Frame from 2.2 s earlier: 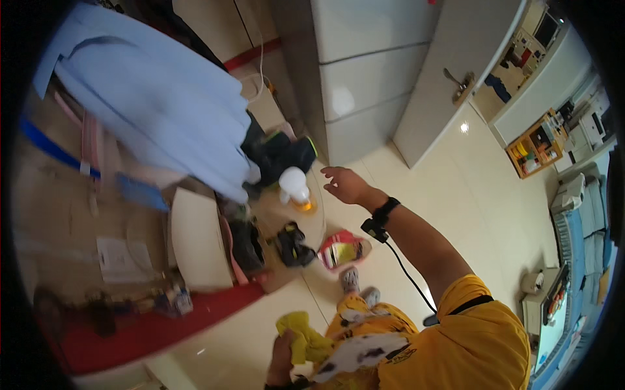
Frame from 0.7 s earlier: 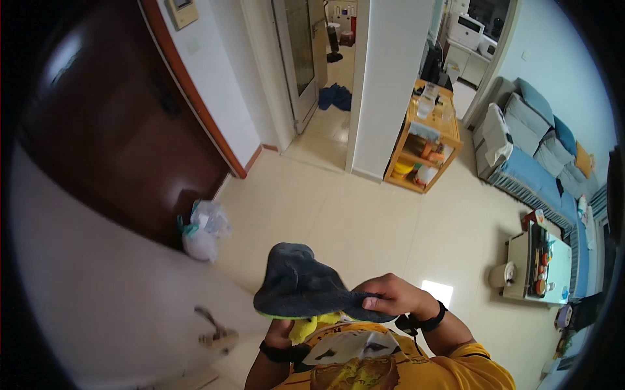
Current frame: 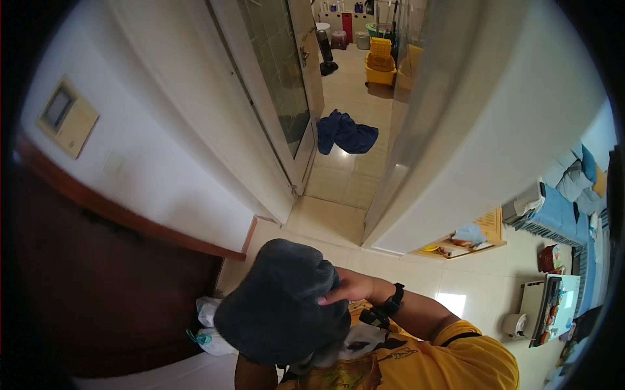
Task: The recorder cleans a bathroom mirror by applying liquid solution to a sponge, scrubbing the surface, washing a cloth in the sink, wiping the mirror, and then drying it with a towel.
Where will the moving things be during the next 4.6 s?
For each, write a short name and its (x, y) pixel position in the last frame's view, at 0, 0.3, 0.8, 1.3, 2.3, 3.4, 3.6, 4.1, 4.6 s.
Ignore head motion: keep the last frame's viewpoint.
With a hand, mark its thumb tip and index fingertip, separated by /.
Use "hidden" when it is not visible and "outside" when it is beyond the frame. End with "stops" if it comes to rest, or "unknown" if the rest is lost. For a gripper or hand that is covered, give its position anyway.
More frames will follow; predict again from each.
dark gray towel with green trim: (281, 302) (283, 212) (296, 154) (321, 168) (327, 44) (327, 40) (325, 41) (326, 45) (332, 29)
yellow cloth: (282, 337) (253, 231) (286, 137) hidden hidden hidden hidden hidden (342, 15)
blue bath towel: (345, 134) (345, 134) (345, 134) (345, 134) (359, 37) outside outside outside outside
left hand: (282, 312)/(279, 294) (274, 202)/(275, 191) (286, 125)/(293, 133) (309, 139)/(305, 148) (358, 33)/(357, 37) (332, 22)/(320, 25) (333, 26)/(321, 29) (334, 28)/(321, 32) (338, 14)/(328, 15)
right hand: (322, 297)/(304, 279) (300, 187)/(290, 177) (349, 113)/(349, 119) (351, 142)/(357, 143) (383, 15)/(373, 14) outside outside outside outside

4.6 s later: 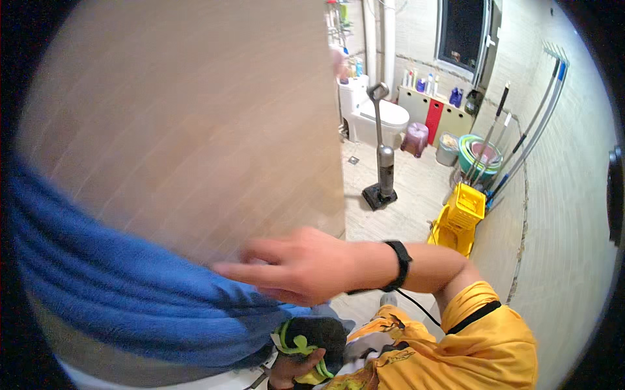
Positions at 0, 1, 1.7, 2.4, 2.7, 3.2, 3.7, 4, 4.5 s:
dark gray towel with green trim: (312, 343) (362, 139) (221, 43) (210, 61) (223, 35) (216, 40) (230, 41) (239, 71) (223, 46)
yellow cloth: (312, 373) (369, 171) (297, 154) (268, 129) (269, 138) (271, 152) (268, 148) (271, 152) (270, 154)
left hand: (318, 350)/(311, 323) (361, 159)/(346, 155) (288, 161)/(285, 163) (262, 131)/(258, 133) (263, 163)/(261, 166) (259, 156)/(259, 159) (256, 150)/(258, 154) (256, 153)/(260, 157) (258, 158)/(260, 160)
right hand: (267, 287)/(225, 268) (362, 130)/(354, 126) (218, 36)/(225, 21) (209, 66)/(203, 50) (212, 26)/(225, 10) (209, 36)/(213, 18) (223, 24)/(229, 11) (235, 69)/(241, 52) (214, 32)/(226, 17)

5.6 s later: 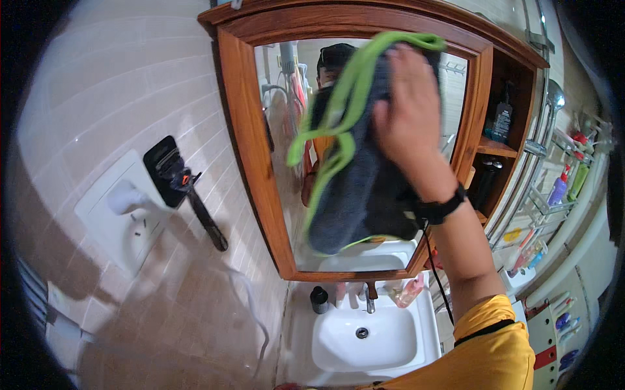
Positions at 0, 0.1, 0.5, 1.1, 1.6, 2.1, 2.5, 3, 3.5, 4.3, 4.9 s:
dark gray towel with green trim: (366, 146) (404, 145) (312, 169) (363, 193) (360, 248) (319, 264) (352, 278) (391, 266) (382, 257) (295, 178) outside
left hand: (290, 389)/(294, 383) outside/(292, 385) outside/(289, 389) outside outside outside outside outside outside outside unknown
right hand: (379, 96)/(392, 50) (419, 90)/(442, 57) (291, 165)/(295, 118) (360, 131)/(361, 87) (372, 238)/(349, 220) (321, 271)/(300, 257) (350, 284)/(331, 271) (393, 261)/(393, 238) (377, 251)/(407, 232) (270, 158)/(258, 121) outside

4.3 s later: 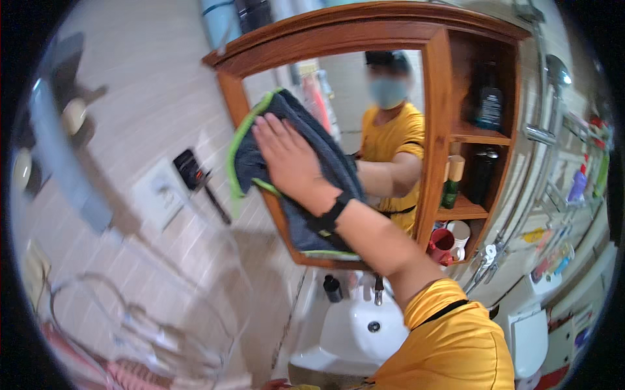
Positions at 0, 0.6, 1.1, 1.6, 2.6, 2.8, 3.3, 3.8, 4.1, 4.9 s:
dark gray towel with green trim: (293, 171) (359, 348) hidden hidden (68, 343) (64, 329) hidden (50, 317) (50, 317) (60, 284)
yellow cloth: hidden outside hidden hidden (81, 360) (77, 347) hidden (67, 344) (65, 342) (53, 317)
left hand: outside/(282, 383) outside unknown
right hand: (273, 155)/(262, 128) (379, 383)/(341, 360) unknown

